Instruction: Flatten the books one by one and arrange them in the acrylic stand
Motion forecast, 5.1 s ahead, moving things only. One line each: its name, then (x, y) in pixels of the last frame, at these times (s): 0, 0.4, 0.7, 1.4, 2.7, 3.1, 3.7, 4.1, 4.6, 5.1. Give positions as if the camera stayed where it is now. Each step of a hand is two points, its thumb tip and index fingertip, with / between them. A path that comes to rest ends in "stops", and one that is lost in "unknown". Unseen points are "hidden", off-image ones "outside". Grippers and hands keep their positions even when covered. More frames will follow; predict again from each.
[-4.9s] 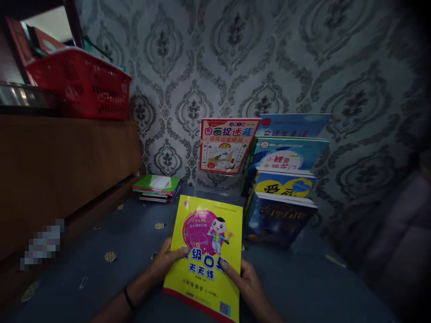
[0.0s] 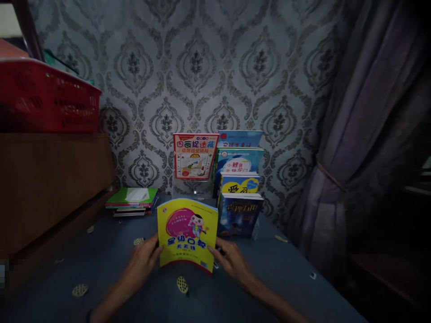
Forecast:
yellow math workbook: (188, 233) (188, 234) (186, 235) (191, 213) (197, 136) (198, 141) (195, 146) (195, 144) (194, 148) (195, 152)
left hand: (164, 244)/(169, 245) (171, 230)/(169, 236) (171, 226)/(169, 225) (178, 211)/(172, 204) (181, 141)/(176, 136) (184, 145)/(180, 141) (184, 150)/(180, 145) stops
right hand: (206, 245)/(198, 243) (205, 239)/(199, 239) (204, 234)/(199, 236) (207, 212)/(200, 210) (210, 139)/(208, 136) (211, 143)/(209, 141) (208, 147)/(207, 148) (212, 138)/(211, 130) (219, 131)/(214, 119) (217, 130)/(213, 130)

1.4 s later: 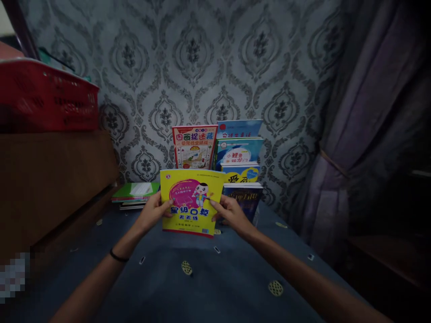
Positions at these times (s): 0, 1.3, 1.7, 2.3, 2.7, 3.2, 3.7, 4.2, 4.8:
yellow math workbook: (191, 202) (194, 129) (196, 134) (193, 138) (194, 137) (193, 141) (194, 145) stops
left hand: (179, 201)/(175, 196) (179, 135)/(175, 130) (183, 138)/(179, 135) (183, 143)/(179, 138) stops
right hand: (207, 201)/(201, 200) (208, 131)/(206, 128) (210, 135)/(208, 133) (207, 139)/(206, 140) (211, 130)/(210, 122) (217, 122)/(212, 111) (215, 122)/(212, 122) (221, 119)/(214, 118) (218, 121)/(211, 118)

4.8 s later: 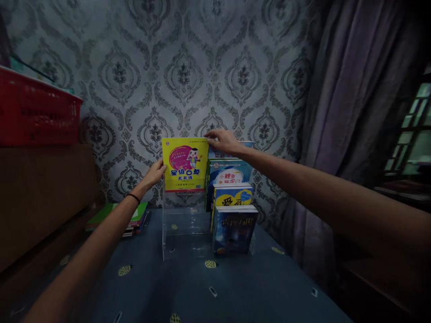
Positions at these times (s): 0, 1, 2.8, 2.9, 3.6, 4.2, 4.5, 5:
green picture puzzle book: (119, 214) (119, 214) (119, 213) (119, 213) (116, 225) (121, 307) outside outside
left hand: (168, 168)/(171, 164) (169, 167)/(169, 170) (136, 229)/(134, 213) (135, 229)/(134, 214) (120, 243)/(125, 238) outside/(141, 320) outside (128, 298)/(133, 280)
right hand: (209, 141)/(202, 137) (199, 140)/(205, 146) outside outside outside outside outside/(164, 317) outside/(162, 320)

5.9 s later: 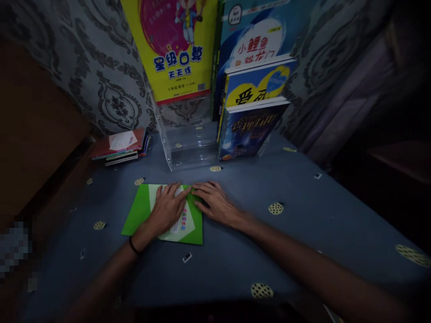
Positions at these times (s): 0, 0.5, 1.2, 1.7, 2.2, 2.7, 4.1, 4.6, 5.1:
green picture puzzle book: (166, 212) (167, 214) (167, 214) (167, 214) (164, 216) (165, 214) (158, 211) (185, 220) (185, 221)
left hand: (183, 199)/(191, 188) (167, 203)/(167, 189) (138, 212)/(138, 200) (153, 221)/(157, 208) (193, 252)/(198, 233) (134, 252)/(140, 233) (135, 208)/(148, 203) (150, 209)/(152, 213) (155, 196)/(161, 194)
right hand: (194, 201)/(186, 193) (196, 201)/(189, 197) (182, 248)/(171, 232) (195, 201)/(186, 191) (196, 202)/(186, 194) (196, 203)/(186, 198) (204, 184)/(191, 184) (193, 200)/(210, 208) (167, 208)/(161, 197)

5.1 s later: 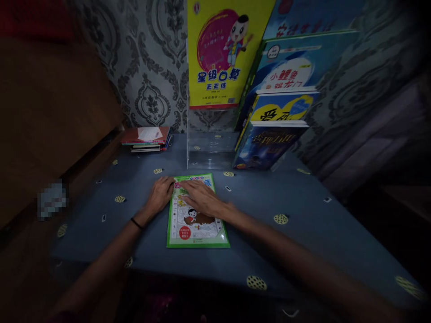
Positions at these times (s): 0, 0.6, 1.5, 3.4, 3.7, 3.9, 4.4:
left hand: (172, 185)/(176, 185) (173, 185)/(177, 186) (209, 193)/(212, 184) (212, 205)/(216, 203) (213, 206)/(216, 203) (215, 213)/(216, 209) (215, 229)/(219, 220)
right hand: (182, 196)/(178, 186) (207, 186)/(201, 179) (213, 189)/(209, 181) unknown

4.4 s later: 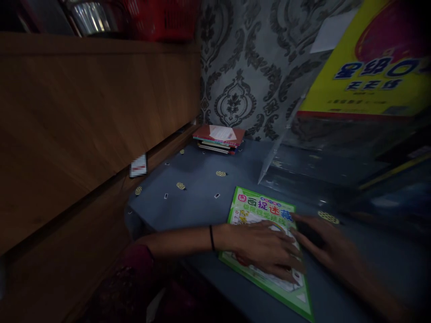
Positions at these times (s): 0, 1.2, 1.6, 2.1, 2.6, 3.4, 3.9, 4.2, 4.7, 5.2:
left hand: (295, 283)/(301, 273) (280, 311)/(296, 307) (247, 232)/(252, 218) (237, 212)/(242, 201) (230, 190)/(242, 185) (228, 190)/(241, 186) (228, 191)/(240, 186) (237, 196)/(241, 187) (237, 203)/(239, 186) (240, 203)/(240, 187)

